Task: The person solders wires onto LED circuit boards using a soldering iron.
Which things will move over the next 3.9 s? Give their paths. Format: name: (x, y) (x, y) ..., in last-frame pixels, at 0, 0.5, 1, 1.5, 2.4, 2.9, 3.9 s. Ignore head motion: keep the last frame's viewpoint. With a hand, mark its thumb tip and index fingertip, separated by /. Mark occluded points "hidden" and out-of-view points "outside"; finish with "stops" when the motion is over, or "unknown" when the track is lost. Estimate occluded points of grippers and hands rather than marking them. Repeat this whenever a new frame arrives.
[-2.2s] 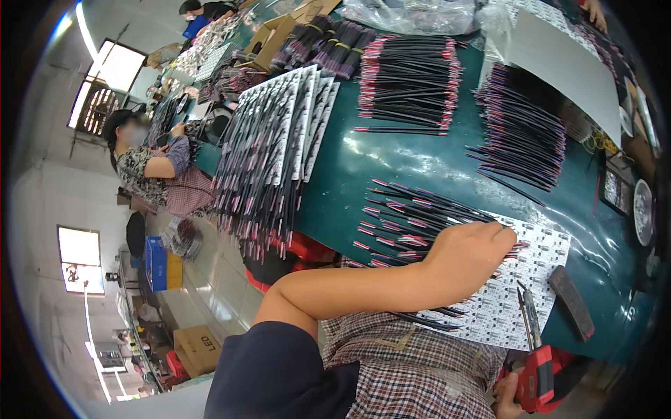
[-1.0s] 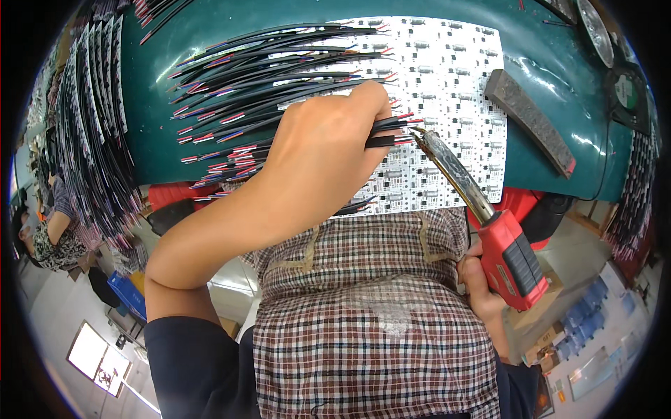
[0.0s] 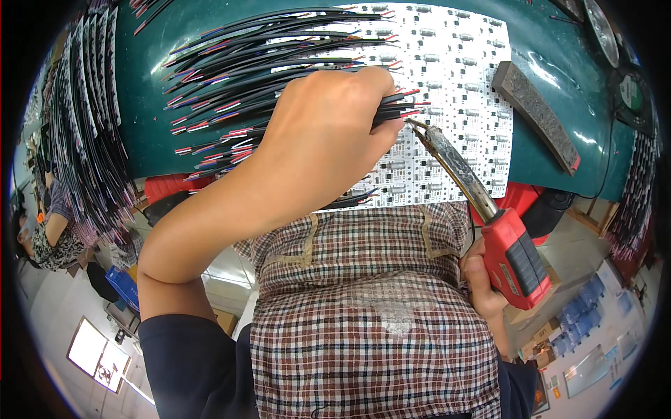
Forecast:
red soldering gun: (501, 225) (503, 233) (506, 232) (502, 228) (518, 246) (502, 245) (501, 245)
bunch of black wires with red and white tips: (383, 108) (387, 100) (393, 98) (395, 102) (390, 106) (380, 156) (384, 146)
left hand: (395, 122)/(375, 106) (395, 119)/(376, 99) (394, 116)/(375, 101) (396, 118)/(375, 100) (386, 104)/(397, 87) (375, 159)/(380, 138) (387, 152)/(380, 136)
right hand: (470, 256)/(472, 246) (469, 260)/(473, 252) (463, 269)/(469, 249) (461, 264)/(467, 245) (474, 272)/(478, 256) (462, 276)/(470, 259) (461, 275)/(469, 262)

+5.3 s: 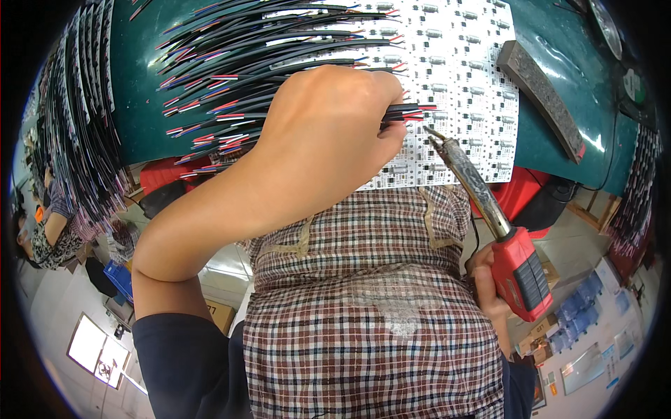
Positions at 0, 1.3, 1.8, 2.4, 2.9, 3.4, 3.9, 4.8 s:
red soldering gun: (510, 243) (502, 247) (499, 244) (501, 250) (504, 255) (498, 255) (513, 259) (500, 260)
bunch of black wires with red and white tips: (390, 113) (379, 165) (381, 166) (386, 154) (389, 150) (394, 143) (396, 140) (379, 200)
left hand: (397, 127)/(382, 109) (377, 161)/(382, 148) (379, 160)/(380, 147) (396, 152)/(382, 148) (391, 151)/(380, 146) (390, 150)/(382, 140) (406, 154)/(393, 141) (391, 176)/(380, 178)
right hand: (464, 271)/(473, 256) (462, 278)/(472, 263) (460, 277)/(472, 259) (460, 280)/(472, 261) (464, 282)/(474, 265) (460, 282)/(473, 259) (468, 283)/(474, 274) (461, 289)/(471, 269)

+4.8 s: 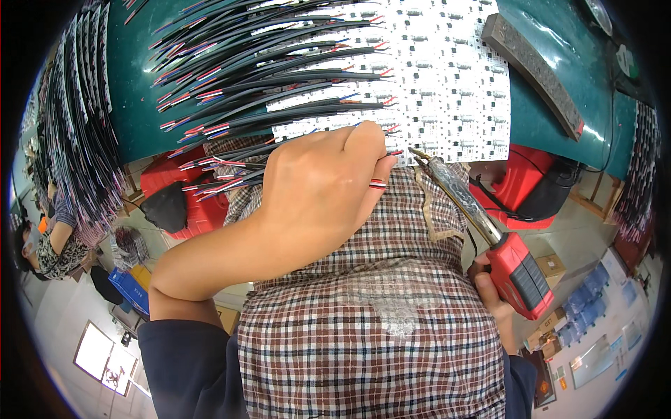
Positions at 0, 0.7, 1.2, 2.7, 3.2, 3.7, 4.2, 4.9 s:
red soldering gun: (504, 249) (507, 249) (499, 252) (499, 259) (529, 241) (547, 222) (585, 217) (614, 188)
bunch of black wires with red and white tips: (371, 183) (376, 182) (369, 171) (379, 164) (376, 153) hidden hidden hidden
left hand: (383, 159)/(371, 160) (383, 158)/(368, 163) (384, 160)/(364, 160) (382, 163)/(367, 159) (380, 138)/(368, 138) unknown
right hand: (465, 281)/(475, 260) (465, 279)/(476, 258) (462, 282)/(472, 260) (462, 287)/(471, 268) (488, 263)/(488, 249) (510, 247)/(519, 224) (549, 240)/(553, 217) (574, 222)/(585, 180)

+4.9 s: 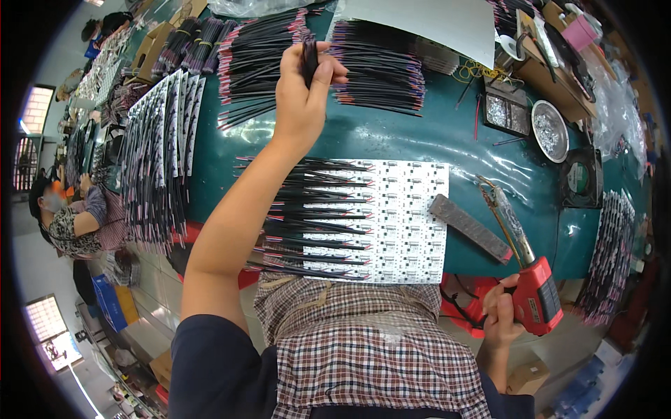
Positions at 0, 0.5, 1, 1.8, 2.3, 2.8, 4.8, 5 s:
red soldering gun: (533, 272) (522, 284) (482, 240) (480, 240) (488, 244) (493, 245) (478, 270) (477, 270)
bunch of black wires with blue and orange tips: (310, 61) (333, 69) (385, 161) (394, 172) (394, 164) (399, 167) (391, 179) (395, 179)
left hand: (329, 61)/(324, 46) (349, 68)/(357, 69) (392, 168)/(378, 163) (393, 174)/(379, 173) (392, 170)/(381, 168) (392, 171)/(379, 171) (390, 187)/(379, 179) (391, 189)/(380, 182)
right hand: (499, 297)/(510, 271) (486, 308)/(492, 285) (458, 276)/(466, 259) (446, 283)/(454, 271) (457, 278)/(469, 264) (456, 281)/(468, 269) (441, 305)/(450, 294) (440, 304)/(450, 292)

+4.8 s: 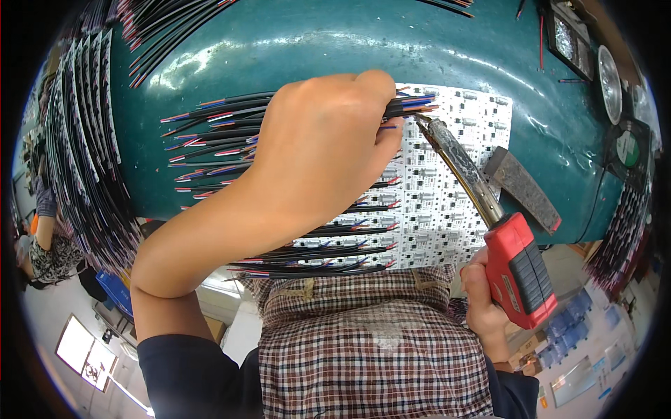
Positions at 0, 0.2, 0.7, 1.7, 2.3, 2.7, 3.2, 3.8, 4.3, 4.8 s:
red soldering gun: (504, 231) (504, 232) (504, 238) (519, 248) (492, 250) (485, 246) (485, 250) (505, 258) (498, 263) (480, 252)
bunch of black wires with blue and orange tips: (393, 107) (400, 107) (402, 104) (400, 82) (396, 130) (400, 134) (399, 132) (405, 130) (400, 143) (389, 158)
left hand: (391, 120)/(373, 108) (395, 122)/(375, 112) (391, 118)/(372, 112) (394, 99)/(381, 88) (388, 139)/(380, 125) (387, 142)/(379, 131) (384, 137)/(379, 129) (389, 141)/(382, 129) (383, 145)/(398, 124) (381, 164)/(373, 153)
right hand: (457, 272)/(468, 258) (456, 272)/(468, 257) (455, 277)/(466, 260) (470, 275)/(485, 255) (447, 282)/(457, 265) (442, 279)/(452, 263) (442, 282)/(451, 267) (456, 280)/(466, 261) (451, 287)/(451, 274) (439, 282)/(447, 266)

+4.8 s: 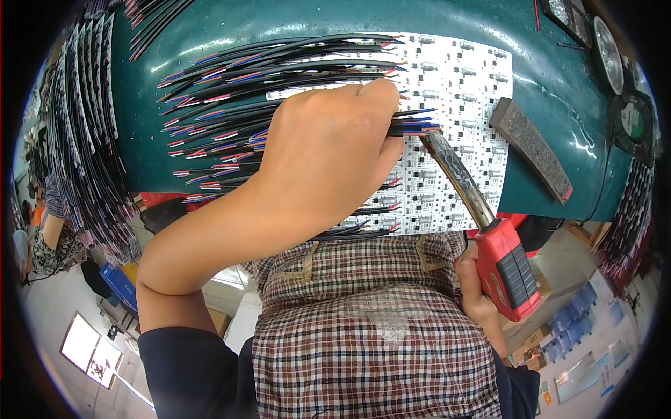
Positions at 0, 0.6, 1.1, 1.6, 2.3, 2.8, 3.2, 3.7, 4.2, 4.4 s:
red soldering gun: (494, 236) (497, 244) (505, 248) (501, 243) (497, 251) (485, 246) (489, 250) (496, 254) (509, 255) (507, 258)
bunch of black wires with blue and orange tips: (396, 124) (398, 118) (401, 121) (392, 110) (390, 154) (388, 149) (388, 138) (392, 140) (375, 103) (391, 143)
left hand: (388, 131)/(378, 117) (387, 125)/(377, 117) (388, 127)/(377, 119) (405, 119)/(392, 100) (383, 149)/(388, 138) (378, 150)/(380, 137) (386, 141)/(382, 135) (381, 138)/(377, 136) (382, 94)/(389, 83) (384, 150)/(387, 131)
right hand: (450, 268)/(459, 251) (452, 269)/(463, 254) (454, 272)/(460, 258) (453, 269)/(457, 258) (452, 277)/(460, 262) (445, 273)/(454, 257) (444, 275)/(456, 259) (450, 277)/(459, 264) (461, 276)/(461, 264) (464, 276)/(465, 264)

